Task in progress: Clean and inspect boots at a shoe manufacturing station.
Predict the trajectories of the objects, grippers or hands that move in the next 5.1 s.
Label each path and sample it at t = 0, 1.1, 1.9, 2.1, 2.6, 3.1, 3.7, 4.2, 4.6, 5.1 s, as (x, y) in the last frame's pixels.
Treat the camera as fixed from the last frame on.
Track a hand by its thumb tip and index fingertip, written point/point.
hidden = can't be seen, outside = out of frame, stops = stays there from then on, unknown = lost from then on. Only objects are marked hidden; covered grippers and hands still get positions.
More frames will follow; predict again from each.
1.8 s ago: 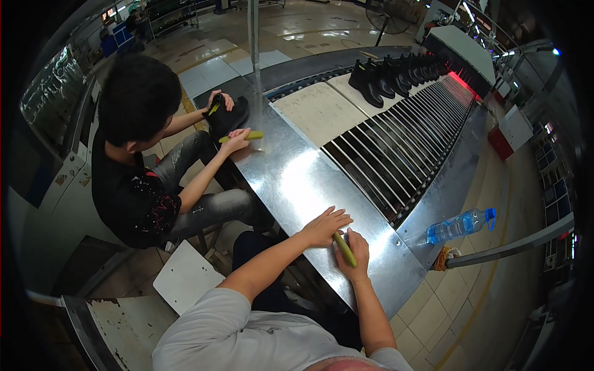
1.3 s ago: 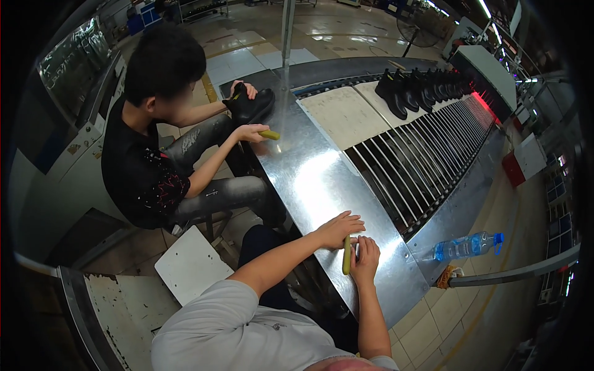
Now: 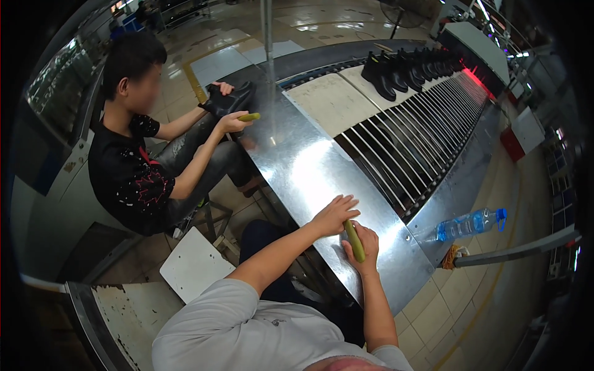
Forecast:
olive-green tapered hand tool: (355, 241) (341, 245) (320, 220) (320, 216) (325, 218) stops
left hand: (351, 224)/(357, 214) (342, 221)/(346, 212) (324, 198)/(336, 189) (329, 196)/(337, 189) stops
right hand: (342, 242)/(355, 223) (327, 246)/(341, 224) (309, 225)/(322, 212) (311, 220)/(322, 211) (316, 220)/(326, 211) stops

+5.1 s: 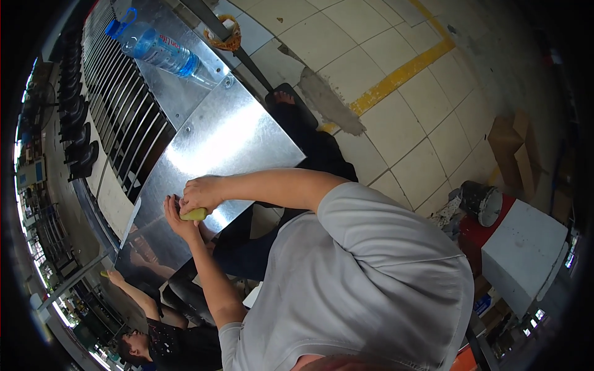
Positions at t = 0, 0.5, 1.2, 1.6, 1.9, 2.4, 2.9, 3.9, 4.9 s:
olive-green tapered hand tool: (194, 214) (204, 205) (211, 189) (206, 180) (202, 181) (206, 179) (206, 177) (193, 192) (192, 178)
left hand: (181, 202)/(172, 196) (191, 193)/(180, 189) (197, 182)/(179, 179) (200, 175)/(187, 171) (198, 173)/(177, 167) (194, 175)/(181, 167) (197, 175)/(180, 167) (183, 188)/(171, 186) (182, 189)/(170, 183)
right hand: (198, 227)/(185, 215) (209, 219)/(191, 206) (214, 197)/(193, 191) (212, 187)/(191, 180) (210, 193)/(189, 174) (213, 186)/(189, 179) (213, 187)/(189, 177) (197, 213)/(182, 199) (191, 196)/(181, 184)

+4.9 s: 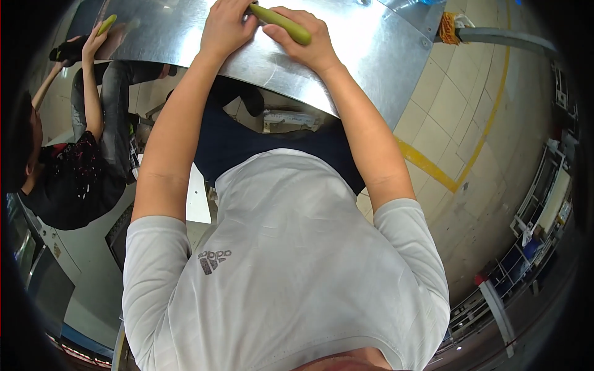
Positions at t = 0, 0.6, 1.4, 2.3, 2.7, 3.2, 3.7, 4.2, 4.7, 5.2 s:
olive-green tapered hand tool: (280, 23) (292, 26) (243, 6) (230, 3) (229, 7) (221, 4) (237, 20) (283, 25) (301, 43) (300, 41)
left hand: (253, 13)/outside (260, 15)/outside (222, 4)/outside (203, 3)/outside (208, 5)/outside (196, 4)/outside (216, 17)/(209, 4) (259, 23)/(255, 8) (272, 29)/(270, 4) (270, 31)/(265, 7)
right hand: (264, 32)/(271, 14) (270, 32)/(276, 13) (224, 15)/(233, 5) (210, 14)/(225, 6) (207, 18)/(223, 7) (203, 18)/(220, 6) (222, 34)/(231, 19) (278, 35)/(282, 13) (290, 45)/(290, 16) (283, 51)/(286, 21)

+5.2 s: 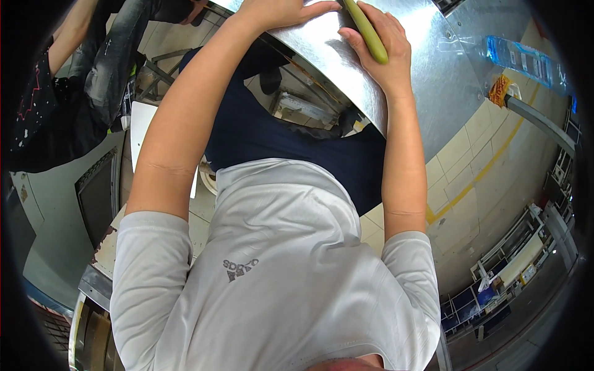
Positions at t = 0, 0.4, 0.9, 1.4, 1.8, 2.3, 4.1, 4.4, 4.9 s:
olive-green tapered hand tool: (368, 31) (370, 26) (355, 28) (357, 27) (362, 28) (367, 26) (384, 32) stops
right hand: (343, 32)/(362, 3) (348, 36)/(369, 14) (339, 39)/(358, 16) (336, 37)/(355, 10) (340, 37)/(359, 10) (346, 33)/(363, 8) (377, 44)/(381, 18) (364, 46)/(375, 17) (372, 45)/(381, 17)

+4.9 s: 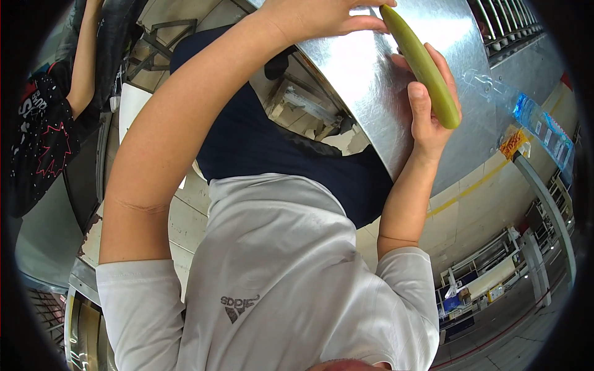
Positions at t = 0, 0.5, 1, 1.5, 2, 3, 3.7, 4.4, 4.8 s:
olive-green tapered hand tool: (422, 66) (423, 65) (416, 73) (433, 72) (421, 72) (416, 67) (434, 77) (431, 85) (461, 86)
left hand: (384, 25)/(390, 1) (378, 20)/outside (376, 11)/outside (372, 8)/outside unknown
right hand: (411, 81)/(428, 49) (408, 75)/(425, 45) (428, 100)/(424, 53) (414, 81)/(439, 49) (402, 80)/(422, 42) (402, 84)/(418, 50) (417, 77)/(436, 41) (419, 95)/(426, 57) (460, 119)/(476, 80)

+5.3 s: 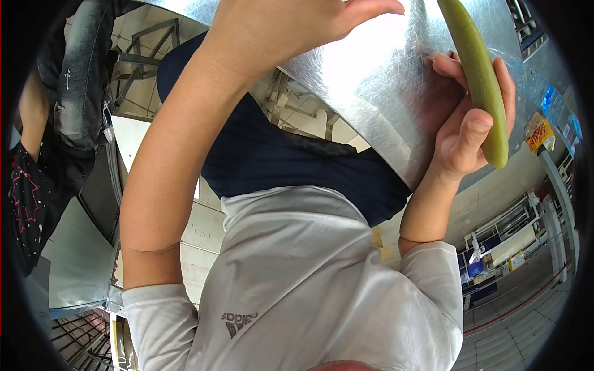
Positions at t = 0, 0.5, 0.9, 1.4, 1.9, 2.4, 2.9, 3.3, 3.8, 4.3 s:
olive-green tapered hand tool: (479, 76) (464, 67) (419, 55) (368, 37) (377, 50) (385, 62) (373, 49) (388, 45) (369, 41) (371, 39)
left hand: (396, 9)/outside (369, 8)/outside (359, 1)/outside outside outside outside (341, 3)/outside (346, 4)/outside stops
right hand: (483, 118)/(495, 56) (456, 92)/(470, 50) (381, 66)/(419, 26) (332, 43)/outside (341, 52)/(377, 2) (340, 72)/(385, 12) (343, 57)/(383, 19) (352, 59)/(391, 17) (339, 57)/(382, 21) (362, 46)/(383, 16)

